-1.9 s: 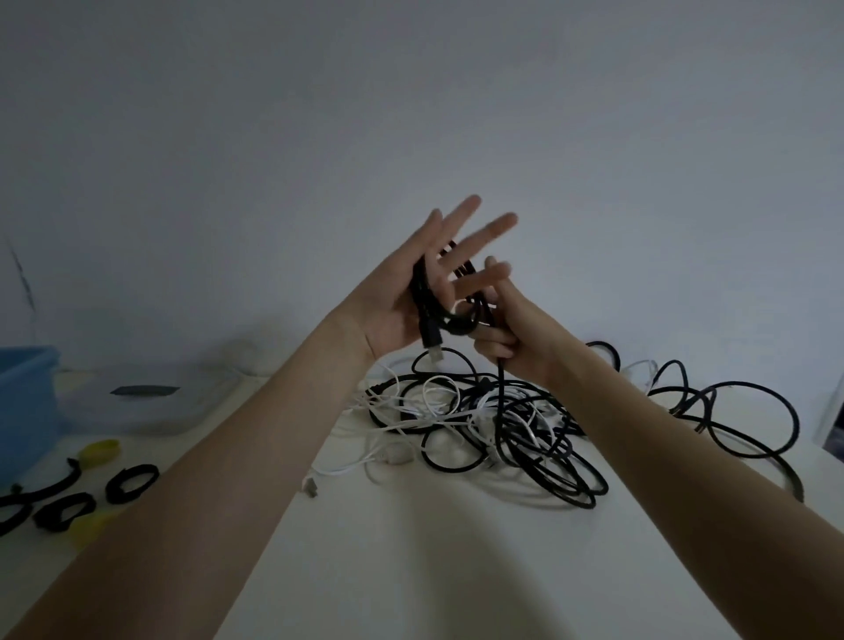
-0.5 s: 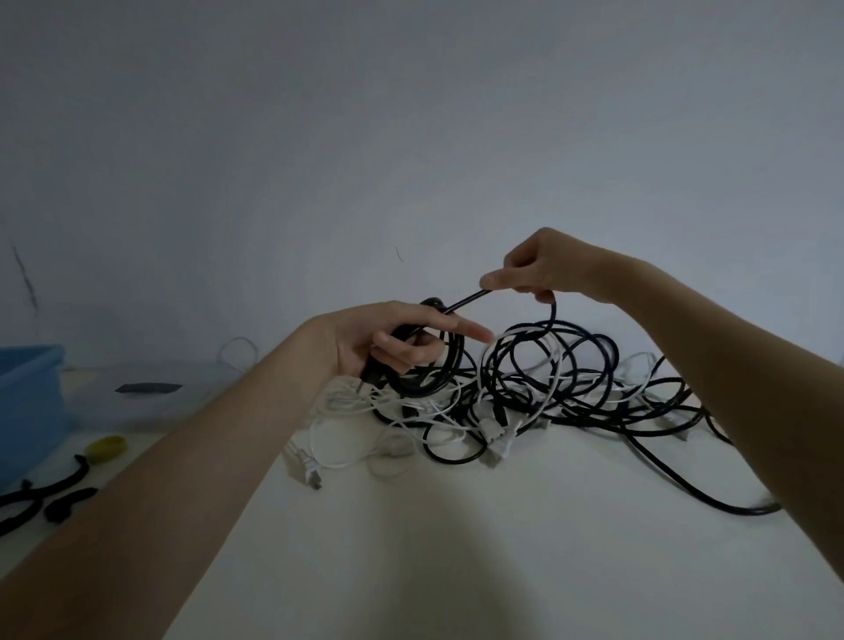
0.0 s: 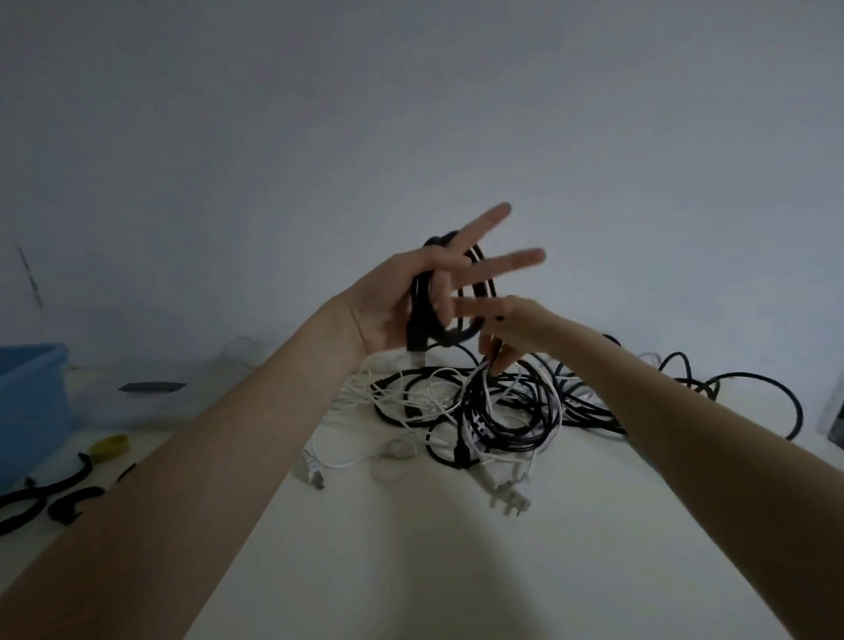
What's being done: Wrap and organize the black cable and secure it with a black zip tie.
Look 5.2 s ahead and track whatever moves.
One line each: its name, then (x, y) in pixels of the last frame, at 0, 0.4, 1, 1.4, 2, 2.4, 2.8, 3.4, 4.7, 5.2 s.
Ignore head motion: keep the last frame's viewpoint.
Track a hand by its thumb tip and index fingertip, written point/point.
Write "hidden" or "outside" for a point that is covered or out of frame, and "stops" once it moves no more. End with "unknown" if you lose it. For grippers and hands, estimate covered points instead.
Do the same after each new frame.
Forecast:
black USB cable: (448, 290) (434, 286) (431, 286) (409, 268) (431, 351) (417, 337) (393, 314) (441, 310) (417, 345) (469, 319)
white power cable with plug: (512, 429) (501, 425) (501, 425) (501, 425) (497, 417) (489, 414) (487, 380) (491, 417) stops
left hand: (485, 285)/(526, 221) (473, 258)/(472, 203) (457, 226)/(491, 225) (422, 212)/(409, 203) (481, 359)/(521, 364) (455, 341)/(495, 351) (428, 316)/(452, 319) (468, 266)/(510, 252) (460, 349)/(524, 322) (473, 296)/(463, 310)
right hand: (467, 326)/(480, 352) (478, 398)/(475, 401) (519, 265)/(514, 275) (484, 351)/(480, 361) (458, 282)/(488, 275) (529, 255)/(536, 277) (517, 63)/(527, 87) (463, 294)/(459, 306) (476, 340)/(420, 316) (469, 300)/(476, 301)

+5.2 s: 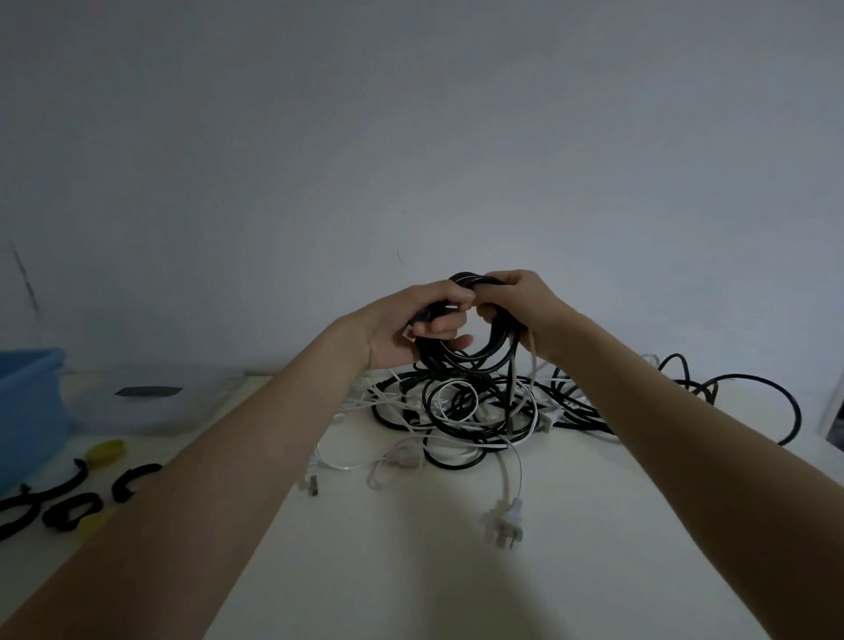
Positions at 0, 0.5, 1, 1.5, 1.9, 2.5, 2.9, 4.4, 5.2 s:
black USB cable: (466, 322) (431, 257) (393, 301) (371, 297) (359, 212) (366, 228) (339, 267) (374, 304) (395, 251)
white power cable with plug: (488, 422) (488, 422) (488, 422) (488, 422) (484, 396) (479, 419) (464, 420) (436, 424) (425, 431)
left hand: (470, 299)/(459, 313) (442, 193)/(473, 163) (446, 284)/(435, 241) (421, 295)/(426, 308) (390, 166)/(396, 166) (396, 189)/(401, 195) (366, 235)/(370, 235) (414, 324)/(413, 343) (451, 274)/(442, 291)
right hand: (466, 303)/(473, 304) (461, 280)/(459, 329) (465, 370)/(466, 368) (502, 323)/(480, 319) (513, 313)/(533, 333) (480, 332)/(452, 333) (491, 392)/(455, 385) (466, 236)/(466, 208) (454, 299)/(453, 296)

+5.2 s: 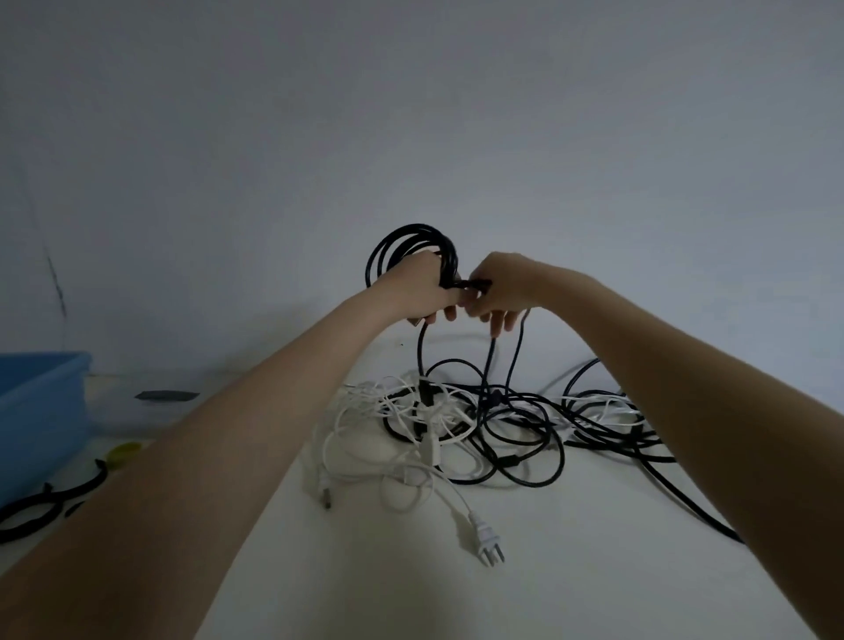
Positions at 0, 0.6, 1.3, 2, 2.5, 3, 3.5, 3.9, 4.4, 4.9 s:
black USB cable: (413, 268) (409, 322) (421, 222) (436, 351) (442, 327) (464, 324) (461, 327) (478, 326) (490, 320) (437, 256)
left hand: (467, 291)/(458, 308) (451, 296)/(450, 305) (445, 171)/(448, 155) (480, 319)/(511, 316) (462, 287)/(475, 302) (500, 286)/(534, 300) (477, 298)/(481, 308) (505, 300)/(525, 320) (510, 288)/(524, 303) (445, 216)/(468, 198)
right hand: (469, 316)/(468, 313) (494, 330)/(483, 301) (458, 393)/(480, 395) (474, 298)/(508, 305) (519, 234)/(556, 257) (501, 281)/(493, 286) (476, 348)/(466, 337) (465, 333)/(464, 332) (441, 308)/(466, 325) (439, 339)/(443, 362)

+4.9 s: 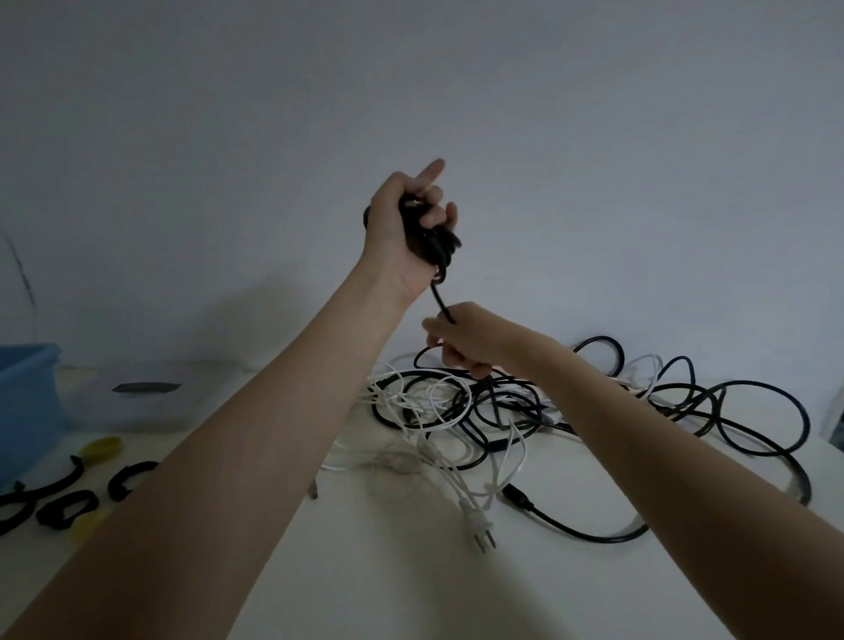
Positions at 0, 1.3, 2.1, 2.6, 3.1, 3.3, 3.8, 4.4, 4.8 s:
black USB cable: (422, 235) (440, 257) (444, 358) (425, 255) (413, 342) (433, 354) (440, 364) (383, 372) (248, 447)
left hand: (430, 190)/(454, 171) (457, 202)/(470, 192) (489, 357)/(532, 372) (427, 198)/(441, 200) (457, 309)/(474, 341) (464, 285)/(499, 338) (460, 311)/(451, 341) (388, 323)/(382, 335) (257, 406)/(247, 424)
right hand: (426, 322)/(431, 346) (434, 353)/(464, 376) (460, 258)/(516, 268) (452, 319)/(468, 370) (463, 313)/(462, 309) (459, 300)/(464, 298) (468, 330)/(436, 331) (393, 338)/(406, 353) (247, 412)/(256, 419)

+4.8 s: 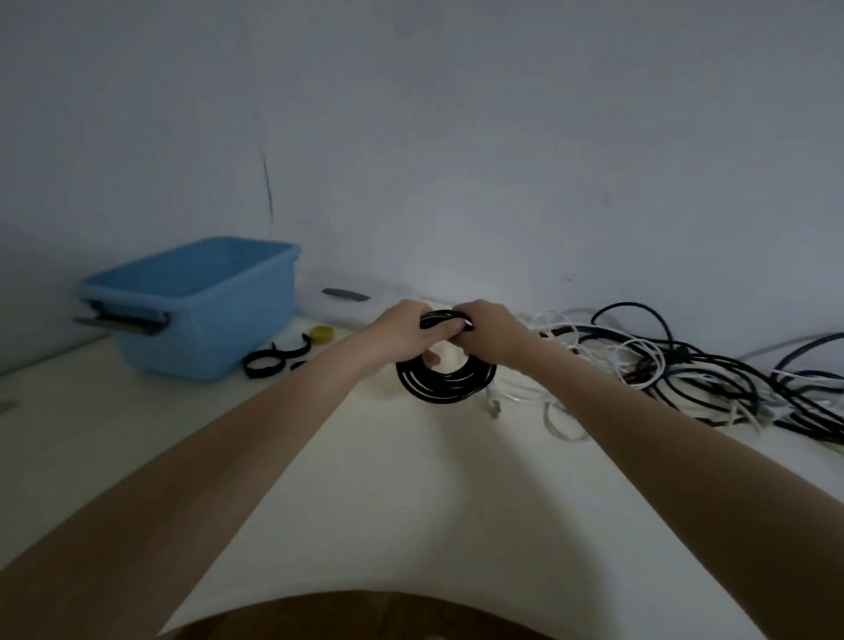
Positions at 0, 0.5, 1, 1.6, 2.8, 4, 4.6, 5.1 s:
black USB cable: (446, 358) (340, 330) (294, 301) (285, 289) (460, 328) (489, 336) (487, 352) (483, 349)
black cable tie strap: (298, 366) (298, 366) (298, 366) (304, 374) (494, 290) (525, 280) (531, 301) (528, 300)
left hand: (462, 322)/(446, 337) (353, 294)/(348, 303) (304, 249)/(290, 267) (292, 234)/(276, 259) (486, 264)/(469, 296) (510, 283)/(496, 297) (518, 304)/(504, 322) (524, 300)/(503, 314)
right hand: (449, 326)/(452, 335) (335, 309)/(339, 313) (347, 376)/(344, 371) (312, 372)/(306, 374) (473, 302)/(485, 295) (505, 305)/(507, 284) (507, 325)/(518, 308) (503, 326)/(527, 311)

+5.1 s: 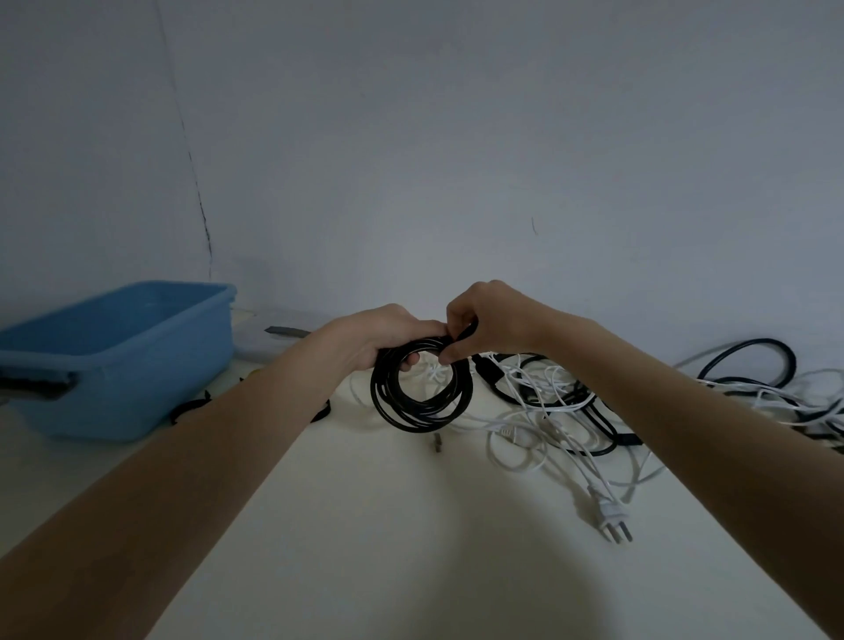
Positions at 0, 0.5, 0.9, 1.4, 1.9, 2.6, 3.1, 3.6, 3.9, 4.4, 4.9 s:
black USB cable: (421, 384) (429, 385) (449, 381) (456, 384) (459, 370) (473, 371) (481, 379) (470, 350) (459, 340) (456, 369) (470, 364)
black cable tie strap: (460, 333) (458, 346) (490, 326) (498, 332) (499, 319) (503, 315) (507, 331) (482, 316) (477, 302) (479, 328) (504, 327)
left hand: (458, 333)/(438, 347) (452, 331)/(451, 348) (470, 346)/(475, 349) (476, 362)/(480, 343) (475, 343)/(479, 325) (482, 337)/(477, 324) (500, 355)/(509, 333) (473, 316)/(478, 310) (460, 307)/(466, 306) (460, 331)/(468, 341) (494, 333)/(484, 311)
right hand: (437, 360)/(458, 344) (467, 345)/(482, 342) (478, 340)/(483, 334) (489, 341)/(499, 331) (484, 316)/(499, 316) (485, 311)/(496, 313) (491, 332)/(492, 330) (487, 336)/(476, 310) (474, 337)/(465, 292) (457, 316)/(466, 317) (479, 305)/(478, 313)

